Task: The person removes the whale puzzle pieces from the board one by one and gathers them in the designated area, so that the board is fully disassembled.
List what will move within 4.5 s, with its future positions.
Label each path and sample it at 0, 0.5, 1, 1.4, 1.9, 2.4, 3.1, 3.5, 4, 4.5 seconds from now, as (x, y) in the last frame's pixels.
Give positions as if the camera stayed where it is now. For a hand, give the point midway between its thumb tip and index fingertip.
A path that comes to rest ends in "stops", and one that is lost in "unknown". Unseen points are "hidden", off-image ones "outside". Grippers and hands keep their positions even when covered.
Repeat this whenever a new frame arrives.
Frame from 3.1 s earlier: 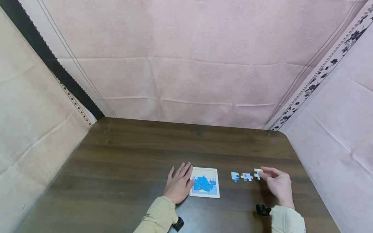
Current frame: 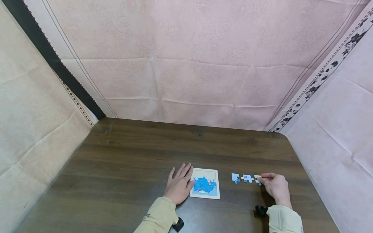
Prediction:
right hand: (259, 178) (259, 179) (258, 180) (259, 178) (243, 171) (208, 172) (195, 180) stops

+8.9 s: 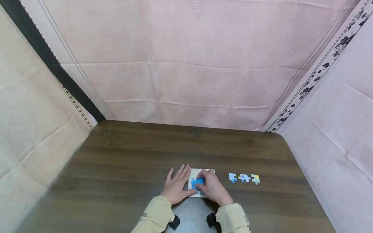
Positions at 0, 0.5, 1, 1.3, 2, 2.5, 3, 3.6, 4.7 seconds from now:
blue whale-head edge puzzle piece: (195, 183) (195, 183) (196, 181) (196, 181) (196, 181) (199, 178) (229, 180) (235, 188) (234, 187)
right hand: (195, 182) (195, 182) (195, 182) (196, 181) (195, 180) (199, 176) (229, 178) (236, 187) (235, 187)

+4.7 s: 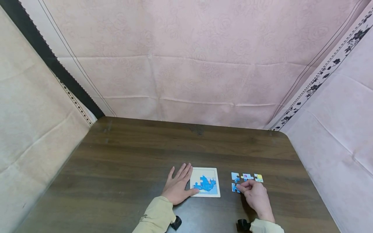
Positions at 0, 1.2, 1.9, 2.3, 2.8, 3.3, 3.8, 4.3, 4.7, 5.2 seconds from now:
right hand: (237, 187) (237, 188) (237, 188) (237, 188) (237, 187) (226, 178) (201, 182) stops

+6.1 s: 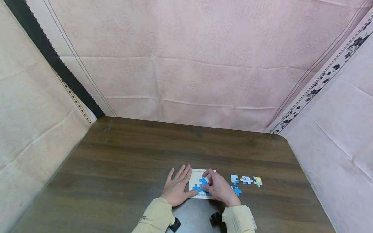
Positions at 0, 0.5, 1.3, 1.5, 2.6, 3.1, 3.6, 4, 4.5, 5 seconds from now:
blue whale-body puzzle piece: (204, 183) (204, 182) (204, 182) (204, 181) (209, 179) (241, 181) (248, 190) stops
right hand: (201, 182) (201, 182) (201, 182) (202, 182) (208, 177) (241, 179) (248, 188) (249, 189) stops

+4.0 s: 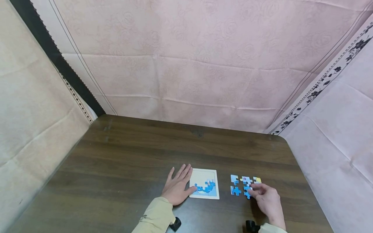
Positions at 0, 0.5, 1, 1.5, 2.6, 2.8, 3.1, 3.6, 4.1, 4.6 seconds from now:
right hand: (249, 189) (249, 191) (248, 191) (248, 191) (242, 180) (230, 180) (215, 182) (213, 186) stops

